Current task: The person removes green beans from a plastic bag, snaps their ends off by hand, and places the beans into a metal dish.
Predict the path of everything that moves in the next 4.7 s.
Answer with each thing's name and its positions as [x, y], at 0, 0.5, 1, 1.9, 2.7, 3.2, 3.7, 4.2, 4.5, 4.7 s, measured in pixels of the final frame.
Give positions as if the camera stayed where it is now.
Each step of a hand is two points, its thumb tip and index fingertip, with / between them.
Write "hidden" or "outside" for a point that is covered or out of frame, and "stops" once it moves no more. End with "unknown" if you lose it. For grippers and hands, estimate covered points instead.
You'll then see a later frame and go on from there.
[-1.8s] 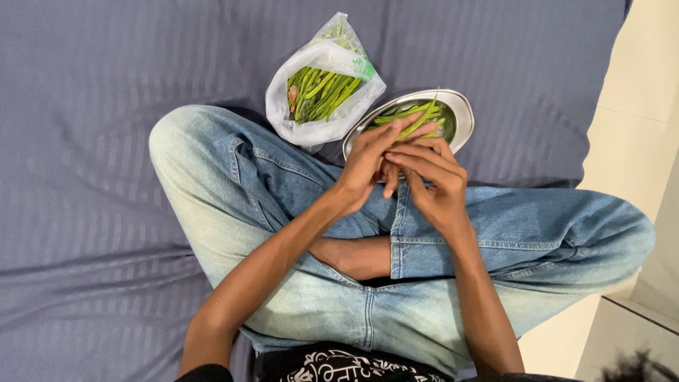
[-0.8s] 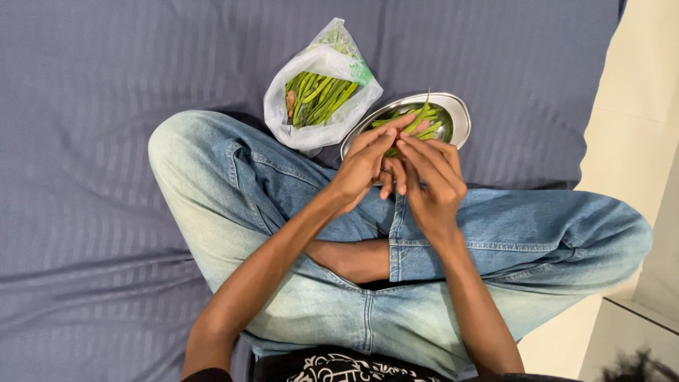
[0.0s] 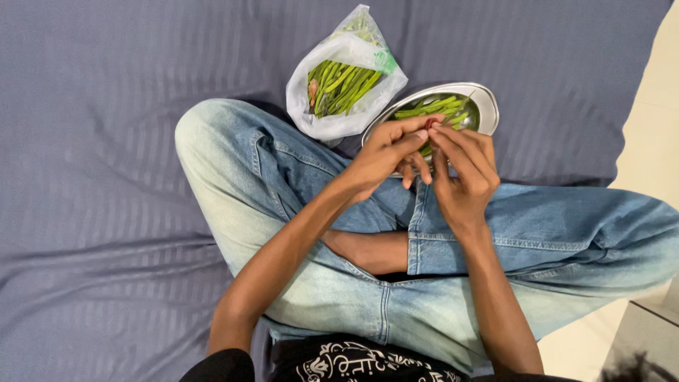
small red cutter: [431, 125] [451, 114] [463, 117] [488, 122] [466, 118] [450, 121] [428, 128] [424, 132] hidden hidden
long curved green bean: [437, 129] [430, 135] [433, 137] [436, 133] [425, 136] [428, 133] [430, 131] [428, 134] [428, 140] [430, 141]
left hand: [425, 133]/[444, 118] [416, 140]/[432, 104] [422, 142]/[431, 95] [421, 132]/[437, 105] [416, 125]/[446, 113] [397, 115]/[445, 109] [386, 110]/[451, 108] [396, 116]/[448, 109] [399, 125]/[452, 116] [395, 125]/[451, 119]
right hand: [436, 144]/[434, 128] [455, 130]/[454, 116] [462, 130]/[465, 117] [487, 139]/[495, 130] [463, 138]/[467, 119] [454, 140]/[453, 125] [434, 151]/[431, 134] [425, 152]/[427, 136] [413, 161]/[413, 149] [411, 161]/[411, 148]

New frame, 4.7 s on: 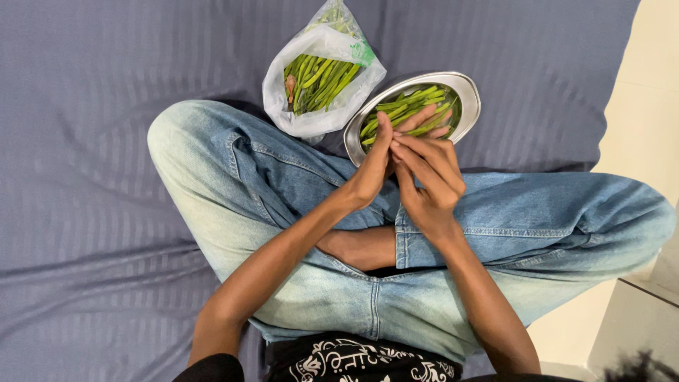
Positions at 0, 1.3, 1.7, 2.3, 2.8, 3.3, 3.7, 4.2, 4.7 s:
small red cutter: hidden [389, 131] [451, 106] [399, 126] [460, 104] [391, 132] [416, 124] [433, 108] [388, 133]
long curved green bean: [415, 132] [415, 126] [421, 131] [420, 123] [427, 132] [412, 120] [408, 118] [415, 129] [408, 116]
left hand: [378, 117]/[435, 108] [365, 104]/[438, 103] [387, 110]/[437, 105] [370, 100]/[433, 99] [419, 146]/[441, 110] [371, 98]/[428, 91] [393, 105]/[428, 91] [384, 106]/[435, 96] [366, 99]/[426, 88]
right hand: [396, 153]/[395, 140] [396, 150]/[392, 134] [456, 121]/[456, 103] [405, 147]/[401, 132] [465, 118]/[465, 102] [393, 149]/[391, 135] [423, 140]/[420, 124] [431, 132]/[433, 113] [394, 155]/[387, 140]

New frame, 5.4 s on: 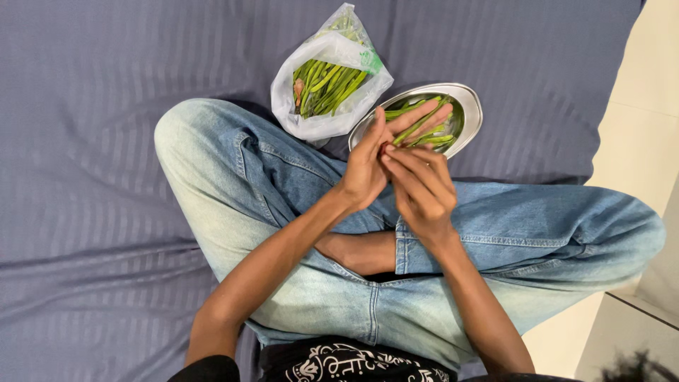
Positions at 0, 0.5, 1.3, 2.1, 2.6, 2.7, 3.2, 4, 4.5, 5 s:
small red cutter: [384, 149] [441, 128] [426, 132] [439, 129] [449, 126] [444, 127] [405, 140] [409, 147] [390, 150] [424, 133]
long curved green bean: [414, 126] [419, 124] [418, 140] [423, 139] [423, 132] [421, 138] [409, 132] [419, 138] [412, 131] [421, 138]
left hand: [374, 106]/[437, 102] [413, 129]/[428, 101] [415, 137]/[426, 126] [417, 144]/[428, 136] [416, 133]/[427, 123] [418, 136]/[429, 128] [404, 125]/[414, 119] [410, 135]/[421, 125] [408, 126]/[417, 119] [413, 133]/[425, 123]
right hand: [392, 168]/[388, 153] [446, 143]/[445, 131] [432, 144]/[431, 132] [444, 137]/[445, 125] [454, 138]/[458, 125] [448, 139]/[450, 127] [409, 160]/[405, 148] [418, 158]/[412, 148] [396, 173]/[389, 158] [430, 143]/[430, 132]

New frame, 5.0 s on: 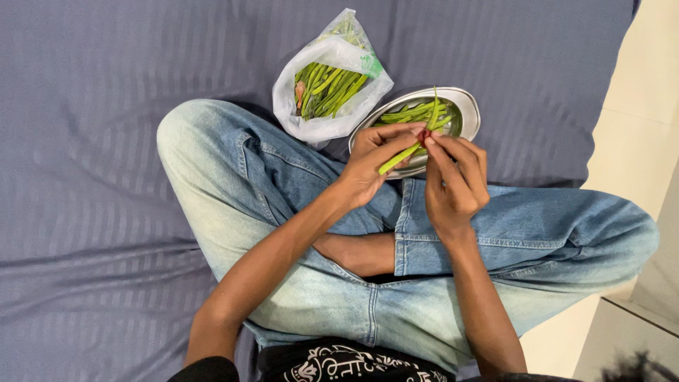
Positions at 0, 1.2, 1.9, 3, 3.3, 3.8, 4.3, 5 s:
small red cutter: [423, 137] [433, 132] [435, 132] [440, 125] [430, 128] [426, 131] [394, 147] [424, 130]
long curved green bean: [420, 142] [396, 139] [396, 139] hidden hidden hidden hidden hidden
pointed green bean: hidden hidden [359, 68] [431, 128] [432, 128] [431, 130] [424, 127] [434, 129]
left hand: [412, 138]/[424, 128] [335, 93]/[334, 90] [342, 71]/[348, 67] [386, 122]/[419, 95] [380, 115]/[423, 94] [385, 125]/[418, 99] [355, 104]/[412, 89] [412, 134]/[420, 99]
right hand: [429, 146]/[429, 136] [438, 143]/[438, 132] [439, 144]/[441, 133] [443, 142]/[444, 129] [431, 147]/[432, 132] [429, 149]/[425, 133] [403, 165]/[398, 152] [427, 148]/[426, 134]

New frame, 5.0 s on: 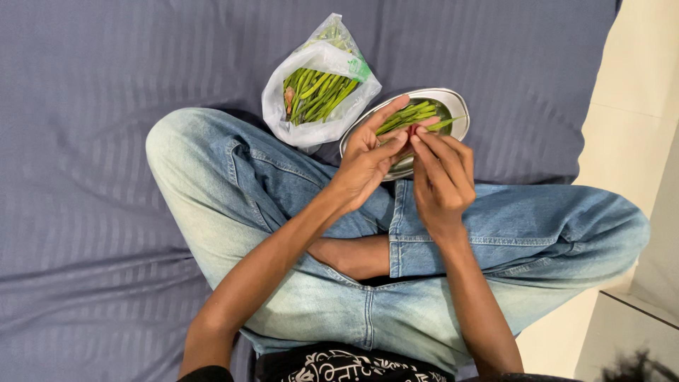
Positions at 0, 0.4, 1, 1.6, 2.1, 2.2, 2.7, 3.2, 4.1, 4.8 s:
small red cutter: [414, 131] [449, 124] [452, 124] [432, 128] [414, 130] [409, 131] [428, 127] [432, 127] [432, 125] [424, 125]
pointed green bean: [424, 129] [425, 138] [425, 139] [419, 147] [412, 145] [409, 145] [419, 136] [409, 140] [413, 148] [405, 139]
left hand: [403, 135]/[409, 99] [409, 141]/[418, 104] [409, 141]/[415, 104] [407, 139]/[408, 100] [403, 135]/[400, 93] [400, 133]/[399, 93] [409, 141]/[412, 120] [412, 147]/[419, 124] [421, 158]/[426, 122] [411, 147]/[422, 125]
right hand: [418, 148]/[416, 135] [454, 134]/[456, 119] [458, 132]/[461, 117] [440, 139]/[440, 124] [414, 149]/[412, 135] [411, 151]/[407, 136] [433, 142]/[433, 129] [432, 141]/[433, 127] [437, 140]/[437, 125] [427, 142]/[428, 129]

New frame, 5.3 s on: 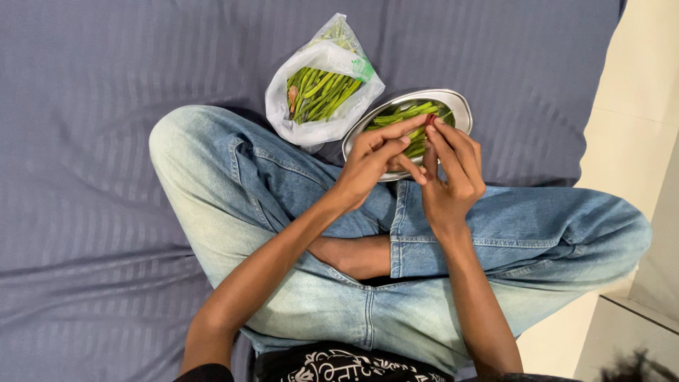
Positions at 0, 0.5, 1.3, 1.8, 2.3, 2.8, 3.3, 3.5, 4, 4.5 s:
small red cutter: [431, 121] [420, 125] [383, 149] [386, 160] [432, 144] [402, 143] [417, 140] [405, 142] [385, 141] [378, 152]
pointed green bean: [415, 137] [406, 139] [412, 130] [413, 135] [406, 130] [387, 111] [396, 121] [397, 124] [393, 119] [388, 117]
left hand: [407, 139]/[426, 115] [381, 115]/[416, 110] [352, 104]/[410, 98] [373, 114]/[426, 116] [377, 112]/[429, 111] [382, 115]/[403, 94] [352, 103]/[412, 94] [352, 105]/[417, 96] [346, 109]/[408, 90] [329, 104]/[400, 85]
right hand: [426, 142]/[430, 124] [422, 145]/[422, 127] [396, 177]/[386, 151] [395, 188]/[381, 163] [434, 150]/[436, 133] [409, 160]/[410, 148] [422, 153]/[423, 142] [410, 158]/[409, 148] [394, 167]/[383, 149] [391, 169]/[383, 157]

